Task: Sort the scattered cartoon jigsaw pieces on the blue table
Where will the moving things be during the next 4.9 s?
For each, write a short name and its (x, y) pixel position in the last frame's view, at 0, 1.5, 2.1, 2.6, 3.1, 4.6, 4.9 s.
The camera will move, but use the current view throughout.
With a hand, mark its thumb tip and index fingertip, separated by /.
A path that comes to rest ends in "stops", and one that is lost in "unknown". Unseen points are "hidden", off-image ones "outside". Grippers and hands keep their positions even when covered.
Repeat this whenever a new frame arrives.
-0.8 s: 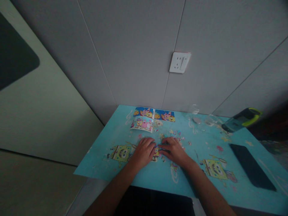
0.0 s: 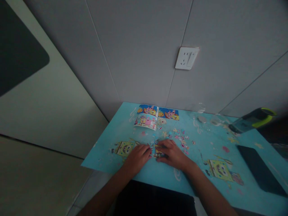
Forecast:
left hand: (150, 157)/(152, 151) (149, 153)/(152, 151) (150, 154)/(154, 154) (139, 146)/(142, 144) (153, 156)/(160, 148) (151, 158)/(161, 154) (149, 157)/(161, 152)
right hand: (158, 162)/(155, 151) (162, 154)/(159, 151) (158, 158)/(160, 156) (161, 154)/(161, 156) (163, 155)/(158, 152) (186, 154)/(180, 145) (188, 151)/(184, 146)

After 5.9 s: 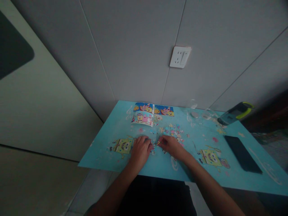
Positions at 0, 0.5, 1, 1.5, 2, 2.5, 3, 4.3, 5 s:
pile of loose cartoon jigsaw pieces: (167, 137) (165, 139) (164, 138) (162, 140) (162, 140) (161, 140) (167, 138) (164, 140) (168, 135)
left hand: (152, 146)/(152, 142) (152, 146)/(152, 143) (152, 144)/(154, 144) (149, 146)/(150, 146) (148, 146)/(149, 146) (148, 145)/(149, 145) (149, 147)/(151, 147) (153, 150)/(154, 152) (152, 148)/(151, 147)
right hand: (160, 144)/(160, 144) (167, 140)/(172, 144) (172, 138)/(172, 140) (170, 135)/(169, 133) (169, 132)/(170, 134) (168, 133)/(168, 134) (156, 145)/(156, 139) (165, 135)/(164, 134) (155, 144)/(155, 146)

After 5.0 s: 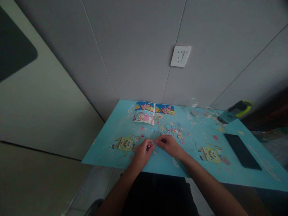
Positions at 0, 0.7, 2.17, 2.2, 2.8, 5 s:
left hand: (154, 146)/(152, 144) (158, 138)/(156, 138) (159, 137)/(161, 136) (159, 137)/(161, 136) (158, 145)/(162, 143) (239, 208)/(222, 192)
right hand: (157, 141)/(156, 144) (161, 145)/(161, 141) (168, 136)/(166, 138) (169, 137)/(166, 138) (162, 147)/(161, 144) (154, 119)/(154, 119)

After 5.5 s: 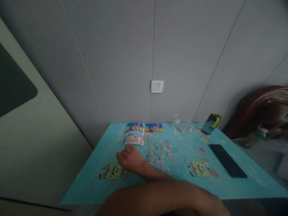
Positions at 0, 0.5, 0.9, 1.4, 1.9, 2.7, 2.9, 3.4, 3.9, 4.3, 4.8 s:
pile of loose cartoon jigsaw pieces: (159, 153) (159, 153) (159, 153) (159, 153) (156, 151) (156, 155) (155, 156) (158, 164) (164, 164) (177, 160) (177, 154)
right hand: (120, 158)/(121, 158) (109, 173)/(112, 170) (125, 177)/(121, 173) (183, 165)/(179, 161) (167, 152)/(164, 147) (148, 151)/(147, 141) (144, 152)/(142, 143) (148, 169)/(144, 155) (149, 166)/(144, 157) (162, 158)/(157, 151) (160, 178)/(153, 163)

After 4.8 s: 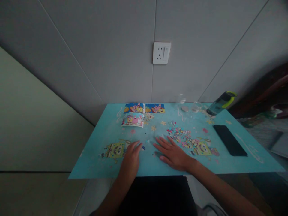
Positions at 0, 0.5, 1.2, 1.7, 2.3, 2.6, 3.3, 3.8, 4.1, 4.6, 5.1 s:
pile of loose cartoon jigsaw pieces: (181, 137) (181, 137) (191, 139) (188, 135) (193, 137) (196, 136) (204, 140) (193, 141) (194, 140) (197, 138) (197, 138)
assembled blue SpongeBob jigsaw puzzle: (155, 109) (155, 109) (155, 109) (155, 109) (155, 109) (155, 109) (155, 109) (156, 114) (158, 126) (152, 138) (152, 139)
left hand: (136, 151)/(143, 145) (132, 151)/(137, 146) (153, 161)/(157, 155) (158, 140)/(164, 133) (141, 144)/(149, 137) (151, 139)/(158, 133) (157, 115)/(155, 110) (159, 120)/(158, 115) (158, 134)/(159, 128) (154, 139)/(155, 137) (157, 138)/(160, 133)
right hand: (162, 158)/(156, 145) (149, 163)/(143, 149) (175, 140)/(171, 132) (170, 148)/(166, 136) (169, 134)/(168, 125) (172, 129)/(171, 121) (182, 128)/(180, 124) (190, 138)/(189, 129) (191, 134)/(188, 128) (160, 136)/(159, 129) (161, 133)/(161, 131)

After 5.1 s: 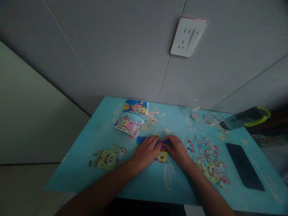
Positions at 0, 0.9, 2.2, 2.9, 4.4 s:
assembled blue SpongeBob jigsaw puzzle: (152, 149) (152, 157) stops
left hand: (158, 149)/(163, 144) (159, 144)/(161, 145) (160, 140)/(162, 138) stops
right hand: (164, 144)/(163, 140) (164, 147)/(161, 143) (164, 140)/(163, 139) (165, 140)/(164, 139) (170, 139)/(168, 139)

